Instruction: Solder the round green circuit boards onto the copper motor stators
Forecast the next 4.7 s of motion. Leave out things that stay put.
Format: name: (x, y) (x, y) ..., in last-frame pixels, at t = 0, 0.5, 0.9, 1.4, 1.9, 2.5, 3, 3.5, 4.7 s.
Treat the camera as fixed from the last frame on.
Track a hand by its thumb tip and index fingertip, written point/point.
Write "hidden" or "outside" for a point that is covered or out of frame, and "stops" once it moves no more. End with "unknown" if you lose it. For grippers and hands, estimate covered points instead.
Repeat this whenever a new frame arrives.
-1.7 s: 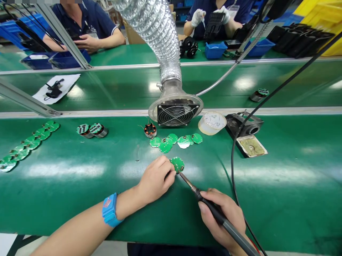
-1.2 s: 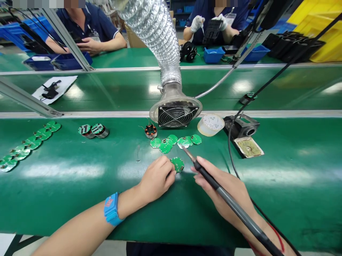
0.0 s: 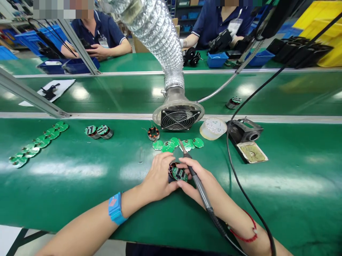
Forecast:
soldering iron: (199, 185) (198, 180) (197, 180) (193, 182) (198, 176) (194, 175) (198, 174) (194, 177) (199, 178)
round green circuit board: (180, 174) (177, 168) (174, 168) (180, 168) (193, 167) (189, 167) (191, 166) (186, 167) (183, 162)
left hand: (177, 178)/(178, 163) (175, 178)/(177, 161) (173, 177)/(177, 161) (173, 177)/(178, 161) (179, 174)/(181, 163) (177, 176)/(182, 166) (178, 172)/(176, 166) (174, 166)/(172, 171) (174, 170)/(176, 165)
right hand: (180, 180)/(177, 160) (186, 173)/(177, 159) (182, 173)/(178, 158) (184, 176)/(175, 160) (189, 170)/(182, 155) (186, 172)/(181, 160) (184, 171)/(183, 154) (182, 171)/(179, 158) (191, 179)/(182, 157)

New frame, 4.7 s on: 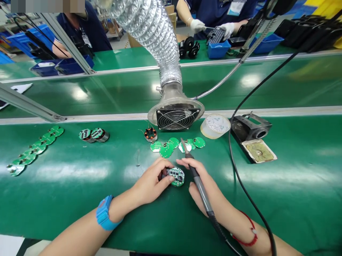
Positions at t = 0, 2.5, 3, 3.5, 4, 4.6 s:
soldering iron: (199, 183) hidden hidden (213, 165) (198, 157) (191, 170)
round green circuit board: (176, 176) (95, 113) (140, 85) (33, 102) stops
copper motor stator: (171, 176) (100, 118) (142, 90) (39, 106) stops
copper motor stator: (151, 134) (151, 134) (151, 134) (152, 134) (144, 140) (165, 172)
round green circuit board: (184, 146) (184, 146) (184, 146) (184, 146) (184, 146) (185, 163)
left hand: (172, 174)/(174, 169) (119, 117)/(111, 112) (153, 101)/(145, 93) (148, 134)/(150, 126) (138, 145)/(142, 144) (162, 183)/(171, 178)

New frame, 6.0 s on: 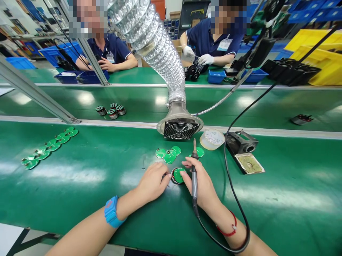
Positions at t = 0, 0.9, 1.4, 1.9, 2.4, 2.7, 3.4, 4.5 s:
soldering iron: (194, 176) (190, 185) (193, 184) (193, 183) (193, 184) (206, 187) (222, 189) (200, 189)
left hand: (169, 173)/(168, 178) (174, 179)/(176, 185) (177, 177)/(180, 180) (176, 177)/(177, 180) (174, 175)/(175, 179) stops
right hand: (183, 172)/(184, 159) (184, 183)/(175, 168) (183, 179)/(180, 166) (185, 176)/(179, 168) (185, 178)/(179, 170) (193, 175)/(187, 163) (199, 179)/(196, 180) (186, 178)/(180, 165)

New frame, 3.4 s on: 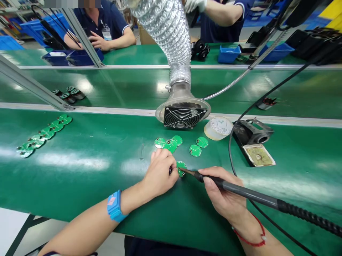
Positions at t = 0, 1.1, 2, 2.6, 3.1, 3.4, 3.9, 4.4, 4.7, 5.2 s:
soldering iron: (230, 187) (202, 183) (192, 177) (191, 177) (211, 187) (227, 210) (220, 214) (220, 212) (208, 195) (188, 179)
right hand: (202, 173)/(198, 174) (187, 170)/(181, 157) (180, 171)/(175, 154) (181, 167)/(174, 155) (196, 171)/(187, 156) (207, 192)/(202, 184) (202, 195)/(195, 190) (202, 195)/(198, 188) (194, 178)/(183, 165) (180, 171)/(173, 155)

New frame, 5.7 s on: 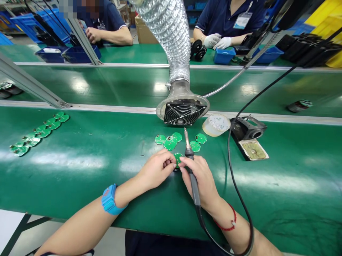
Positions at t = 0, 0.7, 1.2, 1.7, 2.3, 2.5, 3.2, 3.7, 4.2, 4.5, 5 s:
soldering iron: (193, 178) (191, 178) (222, 200) (222, 205) (220, 203) (225, 185) (232, 158) (240, 169) (215, 172) (217, 173) (195, 173)
copper motor stator: (218, 97) (218, 97) (218, 97) (218, 97) (218, 97) (218, 97) (132, 94) (128, 98) (142, 124) stops
left hand: (172, 164)/(174, 167) (173, 165)/(173, 168) (174, 162)/(174, 168) (174, 162)/(174, 168) (173, 161)/(174, 168) (173, 162)/(174, 167) (136, 104)/(131, 94) (134, 97)/(130, 95) (140, 130)/(145, 122) (173, 163)/(177, 154) (171, 163)/(172, 165)
right hand: (183, 167)/(176, 157) (184, 167)/(175, 158) (206, 185)/(202, 174) (204, 193)/(201, 187) (203, 187)/(199, 178) (206, 170)/(199, 158) (221, 147)/(220, 138) (229, 150)/(221, 142) (204, 160)/(196, 151) (203, 162)/(198, 151) (180, 165)/(177, 156)

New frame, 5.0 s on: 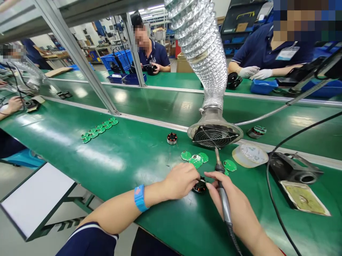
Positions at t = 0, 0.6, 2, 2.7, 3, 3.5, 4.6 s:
soldering iron: (223, 196) (222, 196) (212, 196) (219, 195) (217, 193) (221, 194) (214, 197)
copper motor stator: (199, 186) (196, 181) (193, 181) (194, 185) (193, 184) (191, 183) (198, 187)
left hand: (196, 180)/(197, 182) (200, 191)/(200, 169) (197, 190)/(202, 171) (199, 187)/(205, 177) (199, 186)/(204, 177) (198, 188)/(199, 176) (203, 181)/(196, 178)
right hand: (208, 184)/(205, 174) (203, 188)/(204, 173) (208, 191)/(198, 173) (207, 185)/(205, 171) (207, 185)/(205, 176) (206, 184)/(207, 172) (200, 190)/(202, 175)

